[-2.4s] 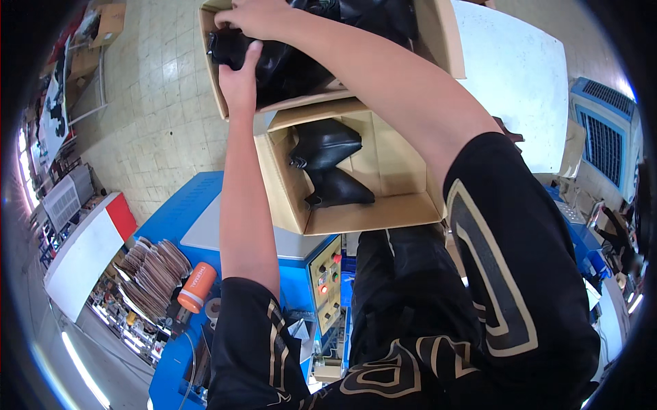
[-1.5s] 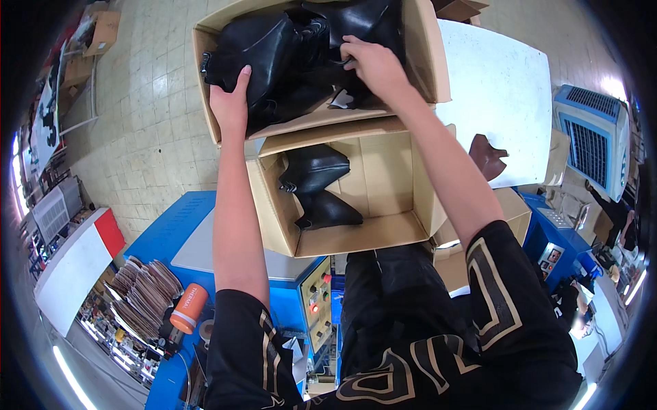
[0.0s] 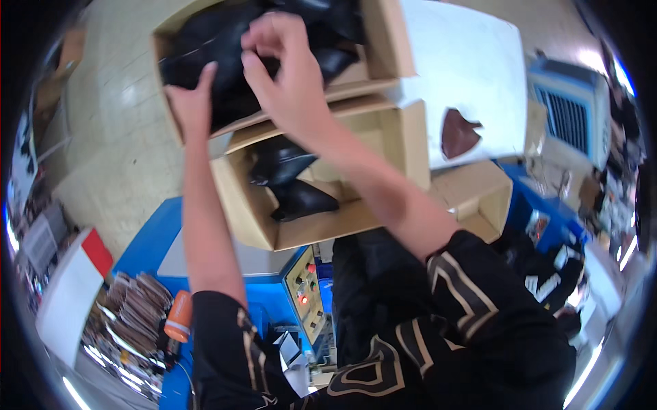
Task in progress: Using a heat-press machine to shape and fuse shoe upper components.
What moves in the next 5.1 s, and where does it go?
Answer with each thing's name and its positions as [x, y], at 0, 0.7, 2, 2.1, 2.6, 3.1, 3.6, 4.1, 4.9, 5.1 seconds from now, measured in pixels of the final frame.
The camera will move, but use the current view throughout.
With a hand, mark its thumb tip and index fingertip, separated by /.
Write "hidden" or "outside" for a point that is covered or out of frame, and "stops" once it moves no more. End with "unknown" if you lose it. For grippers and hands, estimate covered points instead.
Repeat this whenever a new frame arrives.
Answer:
black shoe upper with white lining: hidden [437, 203] [323, 332] [324, 330] [316, 329] [321, 325] [319, 331] [301, 345] [257, 381] [251, 378]
molded black shoe upper with white lining: hidden hidden outside outside [219, 390] [306, 156] [282, 160] stops
left hand: [215, 67]/[184, 68] [281, 205]/[268, 194] [329, 335]/[317, 335] [330, 334]/[315, 334] [318, 341]/[317, 338] [319, 336]/[309, 330] [311, 343]/[312, 339] [300, 350]/[297, 347] [240, 392]/[235, 394] [255, 375]/[238, 388]
right hand: [254, 53]/[257, 40] [426, 201]/[443, 203] [259, 381]/[250, 377] [246, 389]/[238, 385] [223, 369]/[224, 363] [317, 160]/[316, 146] [317, 174]/[307, 168] [296, 349]/[288, 345] [243, 377]/[232, 384] [250, 372]/[232, 383]

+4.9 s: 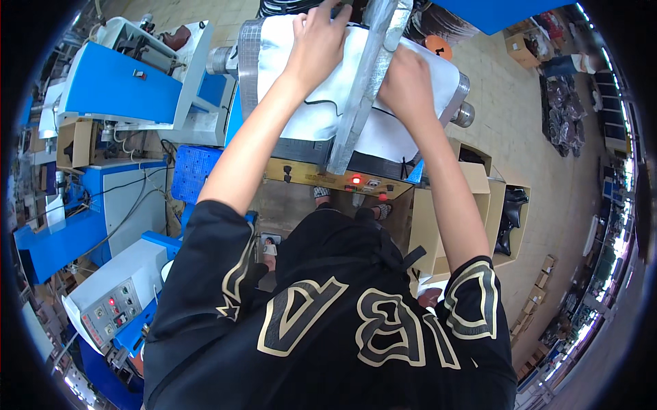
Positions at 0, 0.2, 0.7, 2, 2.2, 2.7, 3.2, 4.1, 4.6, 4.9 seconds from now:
black shoe upper with white lining: [339, 77] [352, 73] [351, 59] [355, 48] [355, 47] [355, 46] [350, 47] [336, 35] [311, 19] [306, 15]
left hand: [352, 34]/[353, 22] [340, 79]/[357, 38] [339, 79]/[352, 35] [339, 65]/[350, 52] [341, 65]/[351, 50] [342, 69]/[347, 46] [337, 59]/[345, 47] [283, 36]/[295, 23] [237, 68]/[260, 53] [217, 79]/[244, 63]
right hand: [378, 75]/[379, 45] [371, 89]/[378, 46] [365, 85]/[377, 31] [380, 85]/[374, 39] [374, 79]/[374, 38] [375, 77]/[375, 38] [368, 78]/[370, 39] [459, 87]/[465, 75] [383, 206]/[373, 199] [375, 195]/[368, 189]

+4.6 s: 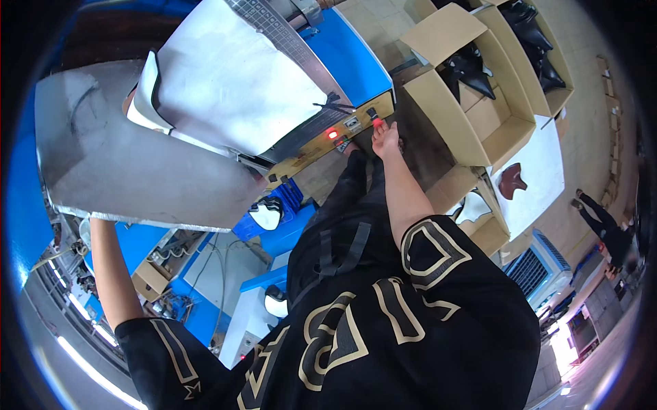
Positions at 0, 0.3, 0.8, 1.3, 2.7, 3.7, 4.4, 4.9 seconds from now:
black shoe upper with white lining: [142, 100] [133, 109] [154, 86] [163, 79] [172, 106] [172, 91] stops
left hand: [150, 187]/[148, 162] [147, 213]/[147, 185] [163, 179]/[164, 147] [178, 119]/[174, 87] [198, 120]/[139, 102] [184, 123]/[167, 86] [177, 129]/[168, 93] [178, 127]/[166, 96]
right hand: [395, 122]/[380, 123] [377, 119]/[367, 118] [392, 118]/[389, 121] [169, 70]/[157, 33] [209, 97]/[153, 82] [205, 96]/[177, 57] stops

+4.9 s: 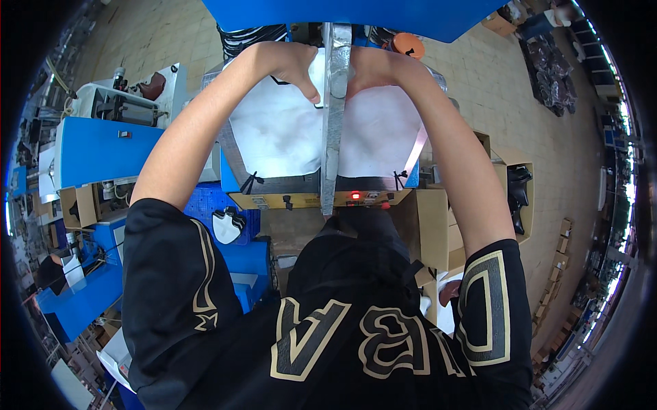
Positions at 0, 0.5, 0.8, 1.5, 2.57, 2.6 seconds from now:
left hand: [313, 105]/[307, 72] [312, 103]/[311, 76] [314, 102]/[310, 78] [316, 103]/[315, 73] [310, 58]/[302, 61] [310, 59]/[302, 61]
right hand: [344, 103]/[336, 60] [345, 103]/[336, 63] [347, 102]/[336, 63] [343, 100]/[331, 62] [356, 55]/[356, 57] [356, 55]/[356, 56]

